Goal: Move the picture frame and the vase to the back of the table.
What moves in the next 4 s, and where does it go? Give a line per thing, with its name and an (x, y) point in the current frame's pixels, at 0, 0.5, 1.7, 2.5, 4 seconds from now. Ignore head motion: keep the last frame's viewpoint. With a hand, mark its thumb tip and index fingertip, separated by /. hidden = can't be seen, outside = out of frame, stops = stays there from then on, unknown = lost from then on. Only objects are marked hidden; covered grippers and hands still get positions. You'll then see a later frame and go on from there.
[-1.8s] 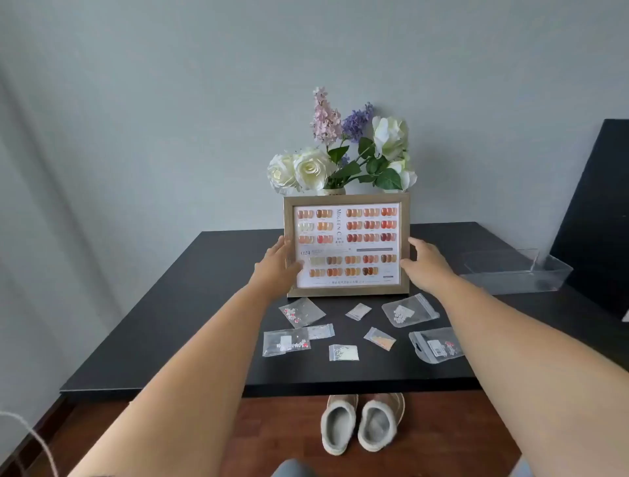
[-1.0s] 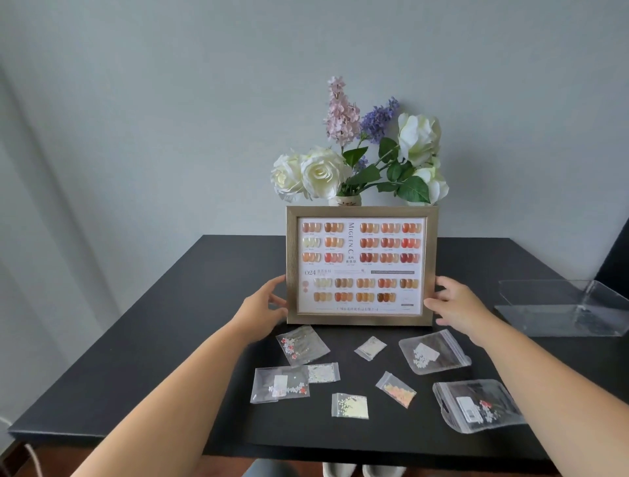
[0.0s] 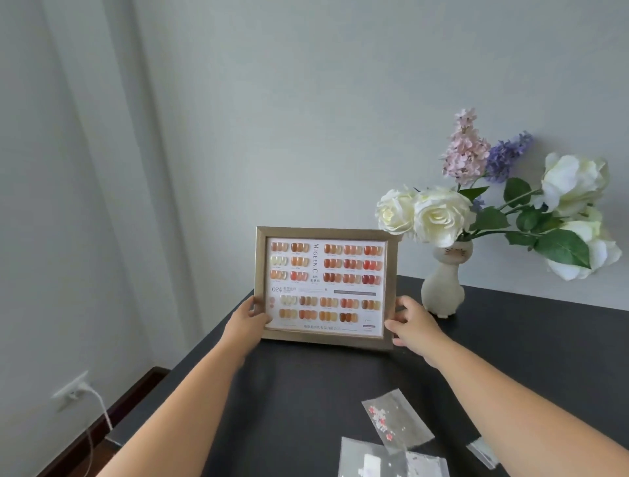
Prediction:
gold picture frame with nail colour chart: (325, 287) (309, 260) (343, 248) stops
left hand: (267, 318)/(266, 301) (262, 283)/(252, 271) (301, 268)/(295, 256) (336, 289)/(328, 265) (446, 321)/(442, 299)
right hand: (384, 322)/(387, 302) (358, 288)/(362, 274) (386, 278)/(390, 269) (405, 299)/(403, 287) (477, 313)/(475, 291)

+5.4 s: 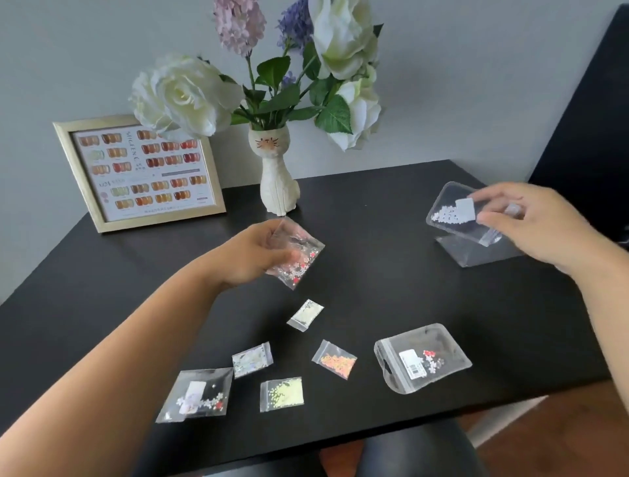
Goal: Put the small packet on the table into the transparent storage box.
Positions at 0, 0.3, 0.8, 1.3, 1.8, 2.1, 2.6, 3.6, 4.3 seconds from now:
clear packet of red and white charms: (295, 254) (403, 232) (489, 206) (493, 241) hidden hidden hidden hidden hidden
clear zip pouch of white charms: (466, 214) (501, 212) (504, 241) (502, 238) hidden hidden hidden hidden hidden
labelled clear packet of flower charms: (196, 394) (196, 394) (196, 394) (196, 394) (196, 394) (207, 387) (186, 388) (494, 219) (491, 232)
barcoded zip pouch of red and white charms: (422, 358) (422, 358) (422, 358) (422, 358) (427, 353) (423, 343) (376, 318) (532, 215) (525, 236)
left hand: (296, 257)/(304, 245) (378, 230)/(406, 222) (466, 202)/(485, 185) (486, 207)/(487, 191) (328, 307)/(330, 274) (233, 373)/(227, 339) (190, 407)/(164, 380) (459, 221)/(471, 217) (455, 208)/(459, 201)
right hand: (479, 213)/(467, 198) (524, 202)/(503, 205) (506, 212)/(484, 230) (577, 212)/(547, 190) (444, 376)/(410, 321) (433, 377)/(403, 319) (389, 312)/(365, 293) (540, 194)/(523, 205) (552, 196)/(530, 190)

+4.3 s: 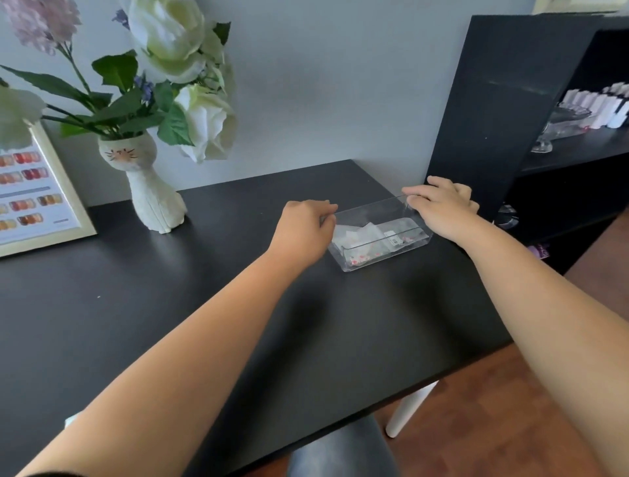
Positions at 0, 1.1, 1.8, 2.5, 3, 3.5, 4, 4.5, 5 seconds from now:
small packet of pale blue sequins: hidden (95, 420) (277, 249) (366, 226) hidden hidden hidden hidden hidden
small packet of orange sequins: hidden (196, 385) (335, 237) (400, 205) hidden hidden hidden hidden hidden
small packet of yellow sequins: (123, 457) (123, 457) (123, 457) (123, 457) (123, 457) (123, 457) (125, 449) (126, 440) (182, 326)
small packet of cream sequins: (172, 349) (172, 349) (172, 349) (172, 349) (172, 349) (172, 349) (172, 349) (175, 352) (219, 320)
left hand: (325, 216)/(332, 207) (87, 439)/(76, 422) (260, 254)/(267, 253) (358, 215)/(358, 218) (319, 231)/(320, 225) (132, 397)/(142, 362) (128, 470)/(129, 439) (134, 456)/(142, 434) (182, 336)/(189, 322)
right hand: (414, 197)/(399, 191) (183, 410)/(198, 396) (338, 239)/(338, 248) (410, 202)/(403, 199) (425, 201)/(401, 205) (286, 239)/(267, 245) (175, 353)/(158, 325) (179, 357)/(167, 336) (222, 326)/(227, 325)

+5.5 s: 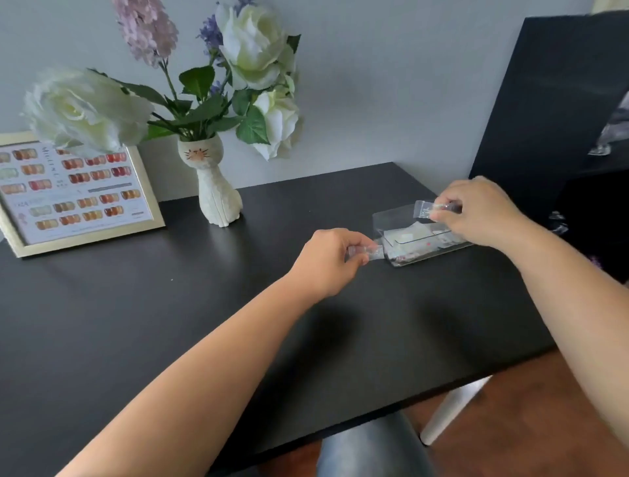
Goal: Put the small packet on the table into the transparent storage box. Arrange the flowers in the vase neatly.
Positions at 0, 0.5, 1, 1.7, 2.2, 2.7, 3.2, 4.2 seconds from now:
bouquet of white roses and lilacs: (187, 89) (187, 89) (187, 89) (187, 89) (187, 89) (187, 89) (187, 89) (210, 92)
small packet of yellow sequins: (367, 252) (423, 212) hidden hidden hidden hidden hidden hidden
small packet of cream sequins: (429, 209) (447, 213) hidden hidden hidden hidden hidden hidden
left hand: (362, 255)/(374, 249) (420, 220)/(414, 210) (410, 216)/(409, 212) (406, 247)/(394, 212) (400, 251)/(385, 211) (247, 242)/(235, 222) (207, 226)/(196, 216) (219, 222)/(209, 200)
right hand: (430, 213)/(433, 215) (455, 215)/(449, 215) (459, 202)/(439, 198) (471, 220)/(456, 206) (469, 212)/(457, 199) (341, 194)/(326, 185) (251, 213)/(251, 197) (246, 220)/(243, 198)

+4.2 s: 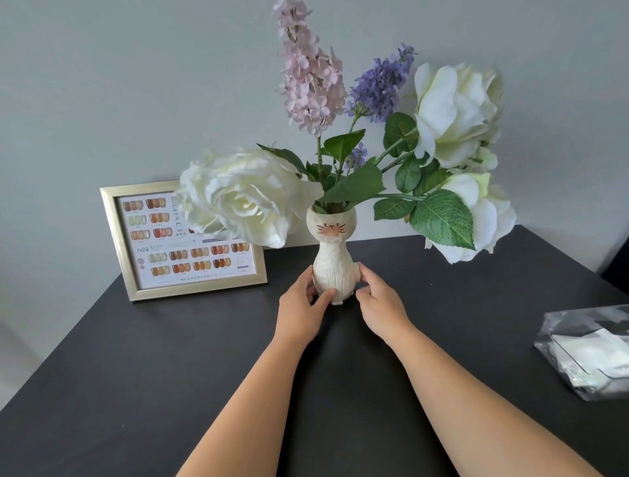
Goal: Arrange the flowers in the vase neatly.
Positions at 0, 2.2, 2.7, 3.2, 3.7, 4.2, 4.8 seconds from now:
white cat-shaped vase: (334, 258) (382, 361) stops
bouquet of white roses and lilacs: (349, 152) (366, 151) (369, 144) (374, 160) (370, 177) (376, 154) (361, 153)
right hand: (362, 291)/(357, 263) (421, 204)/(423, 211) (382, 190)/(391, 189) (392, 226)/(407, 237) (382, 254)/(396, 268) (406, 225)/(470, 128) (378, 207)/(395, 141)

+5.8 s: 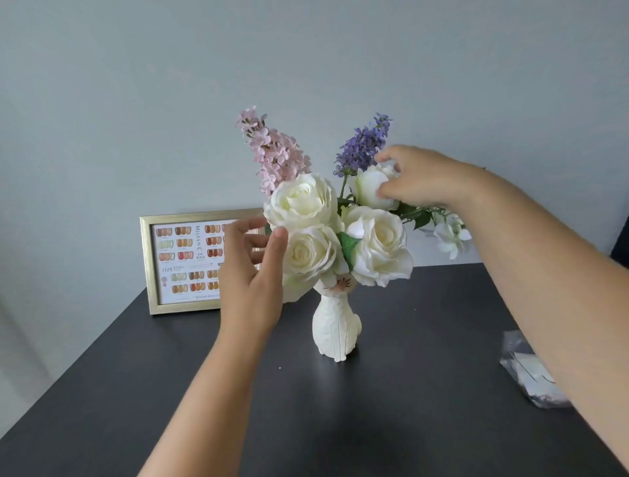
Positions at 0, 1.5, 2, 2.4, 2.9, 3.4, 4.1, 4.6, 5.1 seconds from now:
bouquet of white roses and lilacs: (339, 211) (352, 207) (346, 201) (339, 203) (339, 208) (333, 210) (334, 216) stops
left hand: (280, 227)/(270, 220) (345, 237)/(331, 200) (355, 249)/(333, 200) (348, 243)/(335, 197) (339, 235)/(328, 194) (306, 227)/(310, 194) (254, 204)/(255, 188) (297, 176)/(298, 200) (295, 202)/(302, 202)
right hand: (381, 191)/(374, 157) (453, 146)/(457, 110) (410, 191)/(419, 147) (378, 208)/(376, 199) (373, 207)/(369, 187) (379, 206)/(365, 181) (412, 160)/(400, 159) (353, 188)/(355, 196) (337, 178)/(338, 176)

